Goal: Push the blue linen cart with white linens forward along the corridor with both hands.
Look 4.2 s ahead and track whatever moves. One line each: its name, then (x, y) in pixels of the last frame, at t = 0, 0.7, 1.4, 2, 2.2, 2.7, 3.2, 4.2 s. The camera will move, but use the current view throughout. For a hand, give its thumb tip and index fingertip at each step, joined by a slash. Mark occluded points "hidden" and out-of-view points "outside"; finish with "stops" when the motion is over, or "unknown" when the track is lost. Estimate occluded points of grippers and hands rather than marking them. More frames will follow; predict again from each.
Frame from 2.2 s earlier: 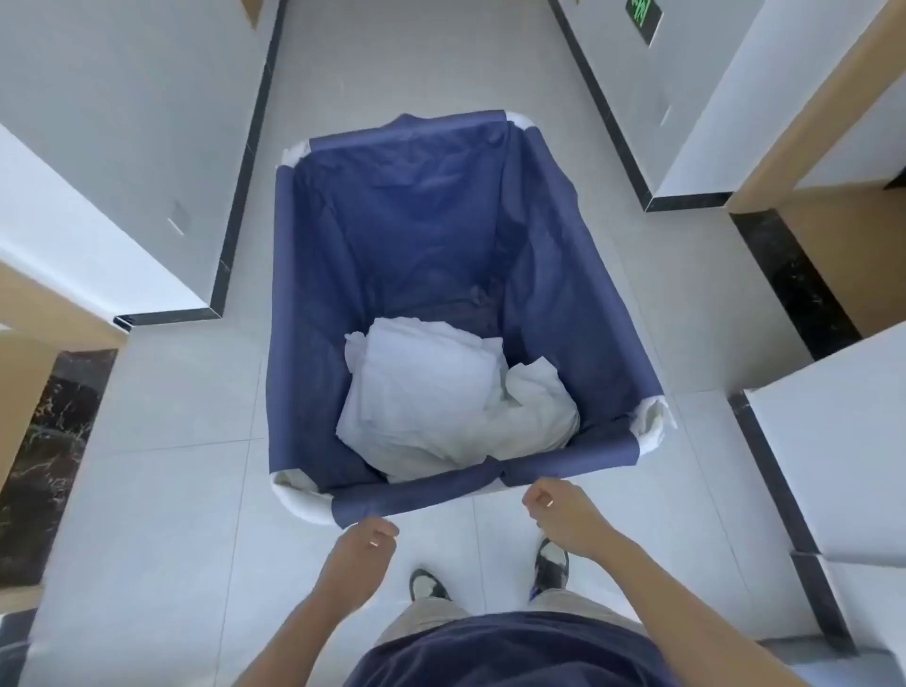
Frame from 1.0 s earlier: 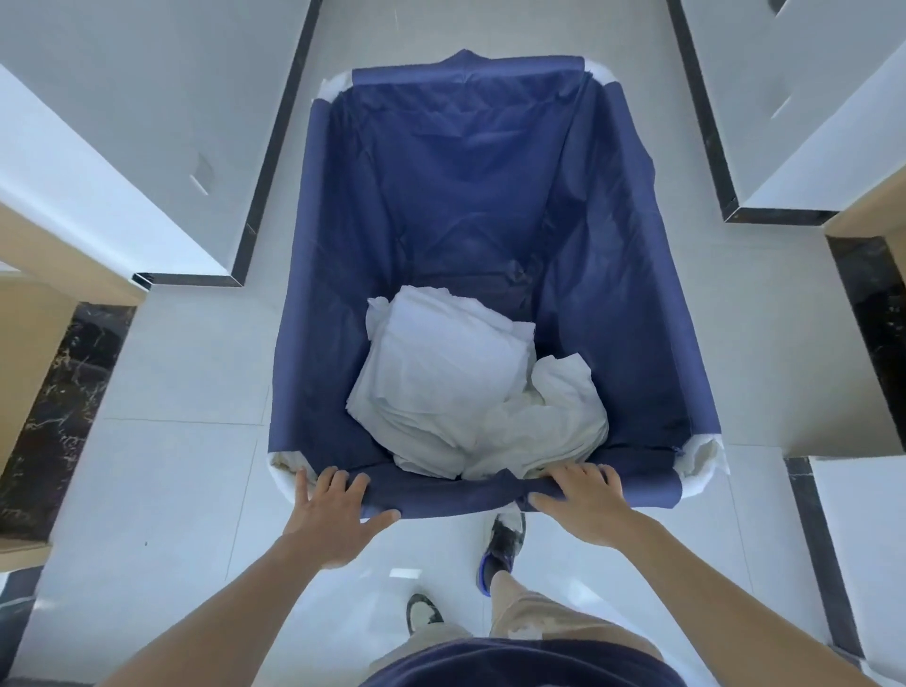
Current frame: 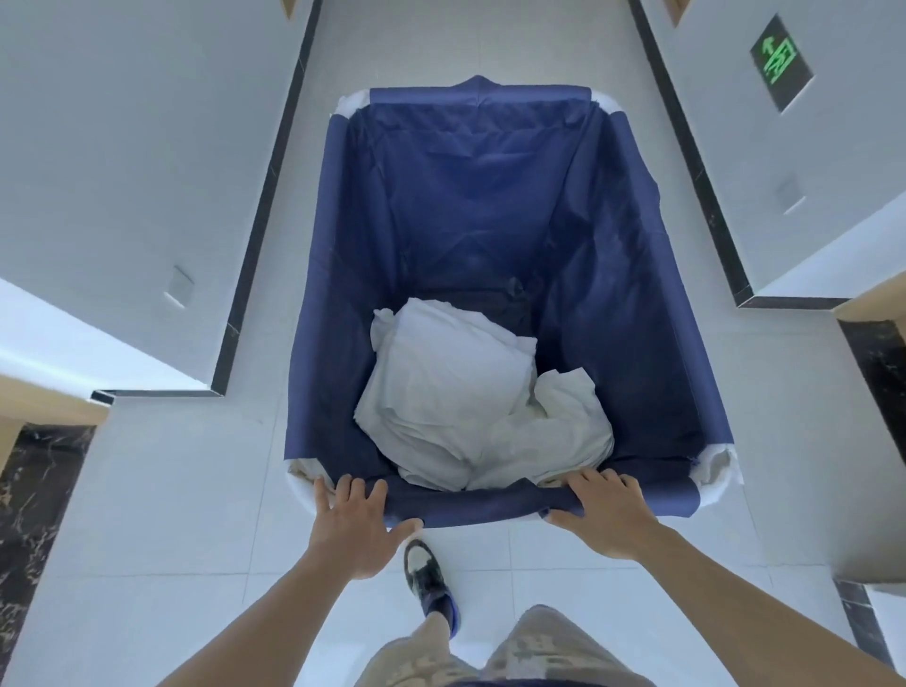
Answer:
blue linen cart: (498, 305) (477, 153) (471, 36) outside outside outside outside outside
left hand: (414, 514)/(378, 482) (397, 326)/(363, 323) (402, 190)/(376, 190) (407, 96)/(383, 101) (409, 72)/(387, 78) (419, 11)/(396, 23) outside outside
right hand: (547, 509)/(566, 495) (497, 324)/(524, 334) (486, 181)/(510, 198) (479, 86)/(501, 105) (479, 62)/(500, 81) (479, 3)/(496, 20) outside outside

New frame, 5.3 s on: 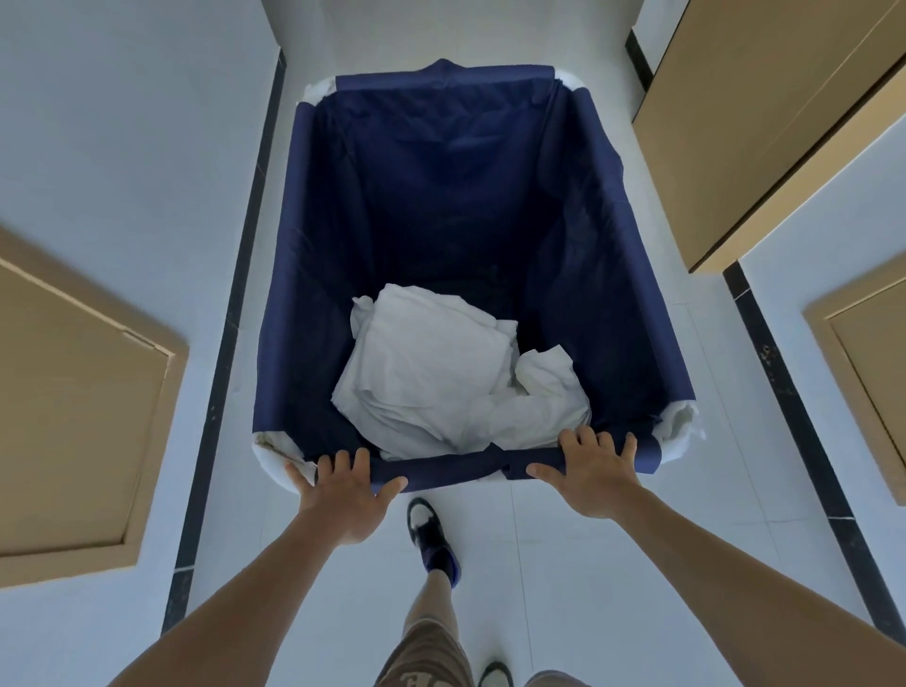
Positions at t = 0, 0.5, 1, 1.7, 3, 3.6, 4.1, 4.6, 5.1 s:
blue linen cart: (464, 278) (443, 163) (432, 74) outside outside outside outside outside outside
left hand: (397, 471)/(361, 450) (387, 318)/(359, 316) (377, 198)/(353, 204) (380, 72)/(351, 100) outside outside outside outside outside
right hand: (536, 458)/(566, 442) (501, 307)/(531, 310) (473, 195)/(502, 203) (452, 88)/(479, 102) outside outside outside outside outside

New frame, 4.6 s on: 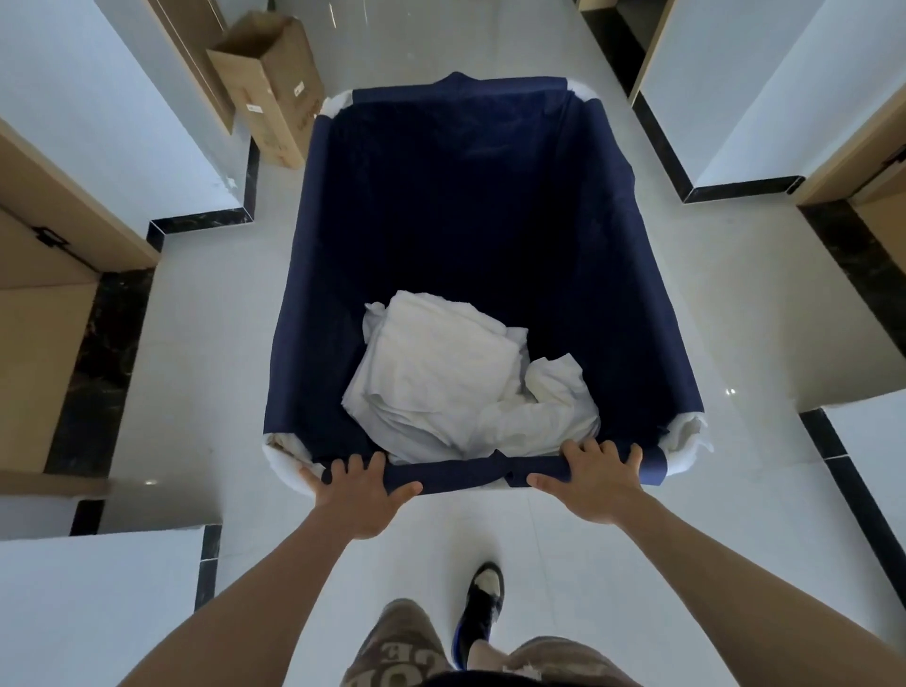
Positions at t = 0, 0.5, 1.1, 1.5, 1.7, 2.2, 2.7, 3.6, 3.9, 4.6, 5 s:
blue linen cart: (476, 285) (457, 174) (446, 72) (454, 18) outside outside outside outside outside outside outside
left hand: (414, 478)/(377, 459) (405, 328)/(371, 326) (399, 198)/(370, 206) (416, 125)/(389, 139) (422, 97)/(394, 113) (418, 31)/(394, 52) outside/(387, 1) outside outside outside outside
right hand: (532, 471)/(566, 459) (503, 322)/(536, 321) (480, 192)/(509, 203) (486, 113)/(512, 130) (489, 85)/(512, 101) (477, 24)/(498, 40) outside outside outside outside outside

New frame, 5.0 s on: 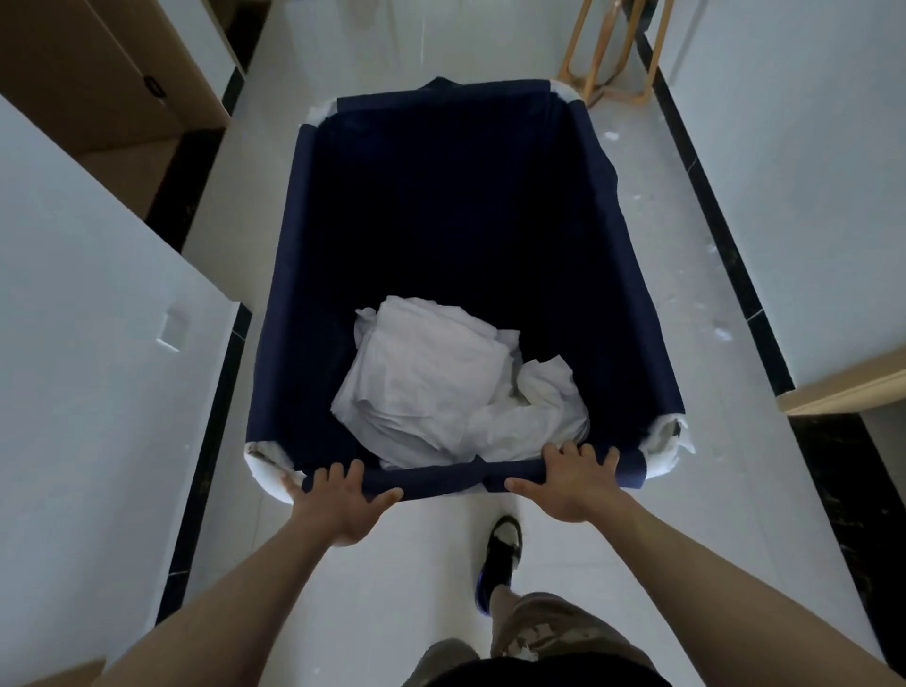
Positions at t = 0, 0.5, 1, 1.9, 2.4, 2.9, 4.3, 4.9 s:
blue linen cart: (457, 290) (449, 183) (431, 99) outside outside outside outside outside
left hand: (396, 482)/(355, 463) (405, 341)/(369, 334) (398, 226)/(368, 231) (381, 87)/(357, 97) (371, 33)/(351, 47) outside/(348, 10) outside outside
right hand: (509, 475)/(547, 448) (499, 328)/(533, 322) (478, 216)/(509, 220) (445, 78)/(471, 91) (429, 29)/(453, 43) outside/(441, 10) outside outside

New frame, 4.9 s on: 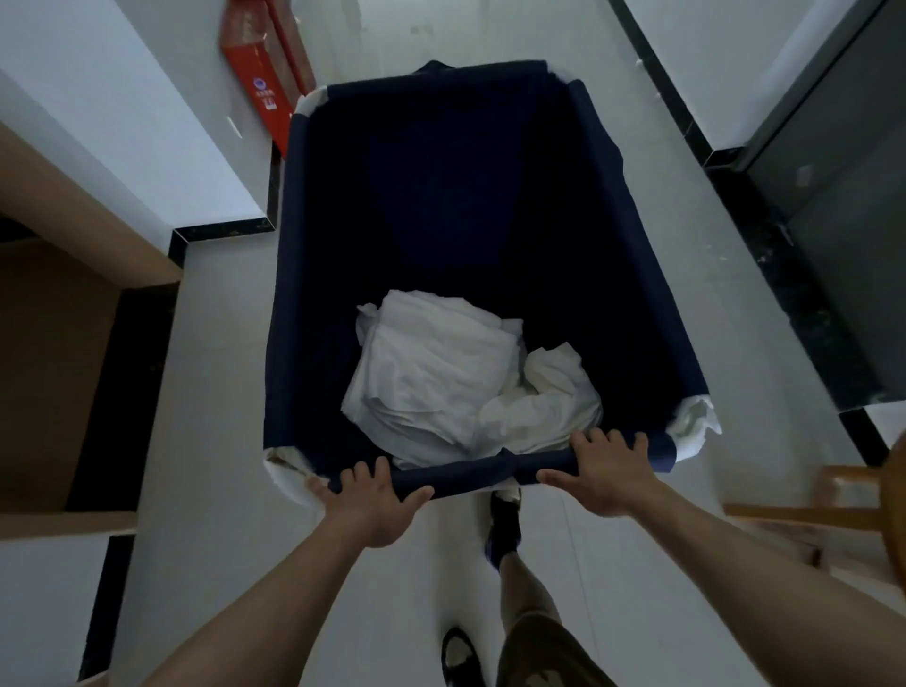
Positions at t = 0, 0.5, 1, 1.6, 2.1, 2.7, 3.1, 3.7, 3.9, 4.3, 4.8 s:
blue linen cart: (466, 279) (446, 159) (426, 79) (402, 9) outside outside outside outside outside outside outside
left hand: (427, 481)/(378, 461) (404, 318)/(365, 314) (389, 211)/(358, 216) (357, 117)/(334, 129) (356, 48)/(335, 60) outside/(355, 2) outside outside outside outside outside
right hand: (539, 466)/(574, 447) (498, 307)/(531, 304) (470, 201)/(502, 207) (427, 117)/(459, 131) (417, 45)/(446, 64) outside/(453, 1) outside outside outside outside outside

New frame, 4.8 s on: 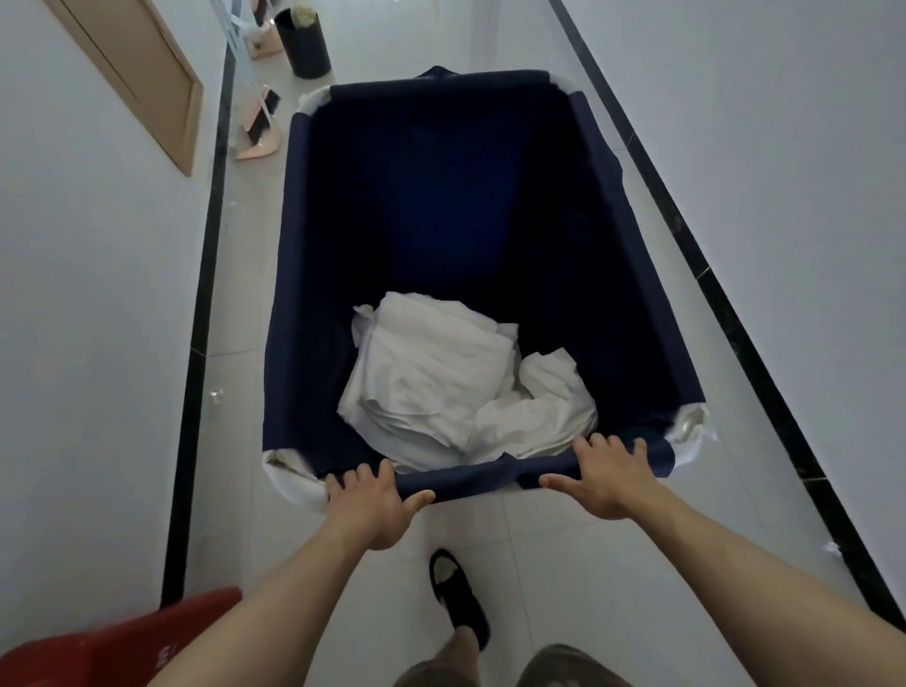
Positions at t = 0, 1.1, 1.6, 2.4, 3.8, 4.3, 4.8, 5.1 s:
blue linen cart: (469, 283) (442, 65) (422, 3) outside outside outside outside outside
left hand: (428, 486)/(382, 465) (413, 195)/(377, 201) (401, 113)/(369, 126) (377, 15)/(351, 36) outside outside outside outside
right hand: (541, 472)/(576, 449) (490, 177)/(519, 188) (467, 98)/(495, 113) (434, 7)/(458, 26) outside outside outside outside

